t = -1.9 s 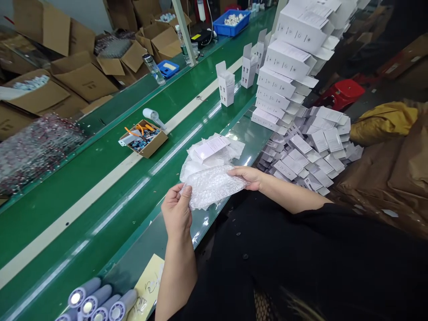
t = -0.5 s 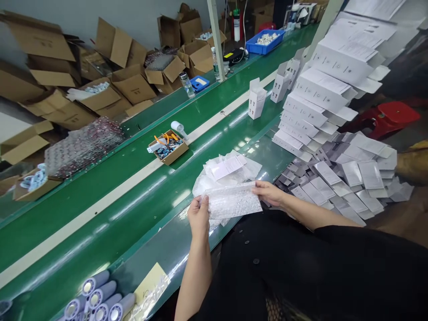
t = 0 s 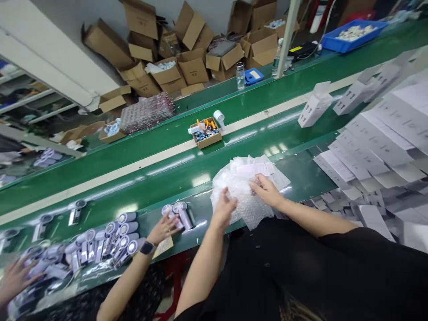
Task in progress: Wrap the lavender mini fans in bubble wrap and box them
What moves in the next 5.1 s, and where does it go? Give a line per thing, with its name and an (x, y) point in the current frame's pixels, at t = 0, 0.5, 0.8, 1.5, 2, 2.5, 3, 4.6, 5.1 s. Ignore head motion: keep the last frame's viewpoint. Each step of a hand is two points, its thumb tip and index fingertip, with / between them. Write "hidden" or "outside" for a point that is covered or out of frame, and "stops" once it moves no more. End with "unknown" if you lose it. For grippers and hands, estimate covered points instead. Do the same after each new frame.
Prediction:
lavender mini fan: (184, 214) (184, 214) (181, 216) (228, 207) (241, 226) (257, 226) (291, 236) (283, 177) (329, 176)
bubble wrap bag: (246, 198) (224, 205) (224, 202) (226, 202) (223, 196) (231, 201) (272, 219) (273, 175) (313, 175)
white product box: hidden hidden hidden hidden hidden hidden hidden (323, 166) (314, 174)
left hand: (229, 194)/(228, 189) (216, 215)/(217, 218) (197, 217)/(198, 224) (226, 218)/(227, 214) (227, 207)/(230, 206) (242, 222)/(248, 222) (274, 222)/(279, 225) (260, 163)/(258, 163) (309, 173)/(305, 168)
right hand: (249, 186)/(249, 186) (220, 185)/(221, 179) (217, 188)/(214, 178) (233, 199)/(232, 194) (248, 220)/(243, 210) (253, 213)/(254, 205) (278, 220)/(279, 222) (314, 180)/(322, 182) (302, 190)/(312, 179)

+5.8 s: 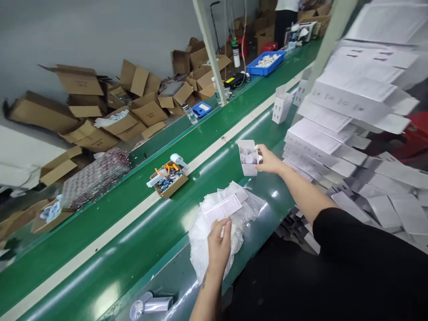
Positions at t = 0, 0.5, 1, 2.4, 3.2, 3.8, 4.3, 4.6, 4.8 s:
lavender mini fan: (151, 305) (151, 305) (155, 301) (239, 257) (225, 270) (216, 285) (232, 281) (240, 281) (242, 282)
small bubble wrap piece: hidden hidden hidden (184, 261) (177, 266) (181, 273) stops
bubble wrap bag: hidden hidden hidden hidden hidden (189, 272) (203, 271) (206, 274) (206, 280)
white product box: (249, 158) (231, 188) (188, 261) stops
left hand: (229, 224)/(231, 222) (166, 310)/(172, 309) (161, 297)/(168, 296) (163, 269)/(164, 270) (181, 260)/(184, 257) (177, 279)/(181, 272) (195, 274)/(196, 271) (208, 274)/(211, 274) (206, 296)/(209, 292)

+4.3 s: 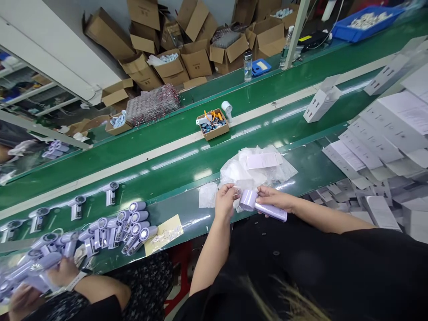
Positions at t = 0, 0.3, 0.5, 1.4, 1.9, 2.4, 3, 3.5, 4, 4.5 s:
lavender mini fan: (262, 205) (269, 209) (273, 208) (283, 204) (282, 207) (291, 200) (306, 209) (334, 188) (314, 173) (321, 154)
bubble wrap bag: (242, 189) (246, 190) (248, 191) (255, 181) (254, 184) (268, 183) (297, 202) (326, 188) (315, 174) (323, 155)
white product box: hidden hidden hidden hidden hidden hidden hidden hidden (413, 113) (323, 165)
left hand: (237, 188)/(235, 188) (249, 190)/(249, 192) (248, 200)/(249, 200) (261, 207)/(254, 195) (256, 201)/(258, 198) (271, 199)/(271, 199) (296, 200)/(291, 200) (318, 207)/(326, 173) (304, 165)/(296, 167) (314, 148)/(304, 147)
right hand: (257, 199)/(254, 193) (261, 201)/(256, 197) (265, 201)/(261, 196) (276, 192)/(273, 187) (275, 195)/(272, 188) (287, 192)/(284, 191) (307, 204)/(311, 211) (340, 184)/(341, 189) (422, 131)/(416, 140) (320, 178)/(326, 168)

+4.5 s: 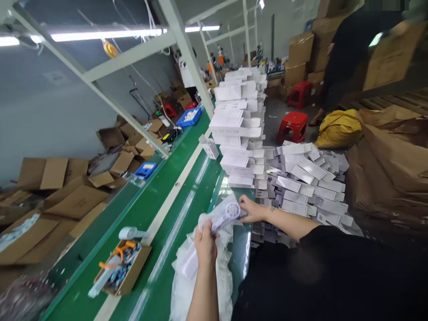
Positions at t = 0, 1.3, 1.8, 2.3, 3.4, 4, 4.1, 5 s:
lavender mini fan: (219, 217) (202, 181) hidden hidden hidden hidden hidden hidden
lavender mini fan: hidden outside outside outside outside (197, 319) outside outside
bubble wrap bag: (221, 215) (202, 181) hidden hidden hidden hidden hidden hidden
white product box: (234, 210) (201, 181) (199, 180) stops
left hand: (209, 220)/(208, 220) (195, 257)/(198, 255) outside outside outside outside outside outside
right hand: (241, 222)/(238, 210) (209, 185)/(203, 173) unknown

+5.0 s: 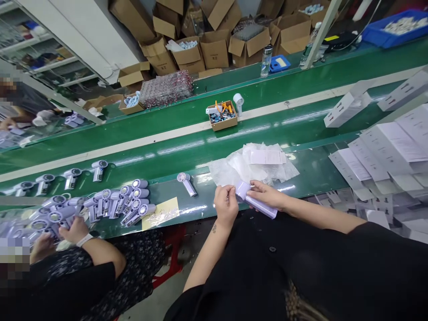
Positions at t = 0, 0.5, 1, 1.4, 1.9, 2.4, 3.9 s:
lavender mini fan: (256, 199) (256, 197) (262, 202) (276, 205) (316, 223) (336, 197) (328, 152)
bubble wrap bag: (234, 183) (240, 181) (244, 184) (259, 182) (300, 193) (336, 197) (330, 151)
left hand: (232, 192)/(235, 191) (246, 190)/(241, 189) (245, 202)/(247, 201) (256, 195)/(258, 193) (298, 207)/(299, 206) (322, 191)/(320, 190) (328, 146)/(325, 142)
right hand: (248, 193)/(248, 185) (252, 195)/(252, 185) (254, 196)/(256, 192) (270, 192)/(274, 191) (321, 215)/(325, 221) (361, 207)/(361, 212) (324, 177)/(336, 168)

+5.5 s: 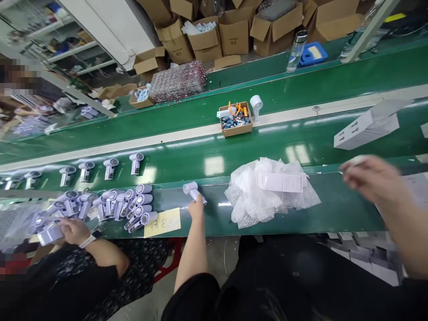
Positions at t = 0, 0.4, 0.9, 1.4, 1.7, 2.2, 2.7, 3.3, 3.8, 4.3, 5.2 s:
lavender mini fan: (194, 192) (265, 212) (281, 241) (277, 232) (251, 218) (255, 210) (260, 250) (267, 253) (281, 263) (329, 261) (341, 219)
bubble wrap bag: hidden (242, 209) (237, 210) (227, 246) (235, 236) (222, 226) (237, 231) (243, 236) (256, 247) (344, 276) (367, 230)
left hand: (202, 195)/(203, 200) (256, 228)/(258, 232) (235, 223)/(237, 220) (210, 216)/(217, 217) (202, 211)/(219, 204) (221, 231)/(218, 231) (243, 242)/(240, 241) (241, 245)/(242, 242) (279, 265)/(278, 263) (324, 280)/(322, 236) (343, 206)/(328, 202)

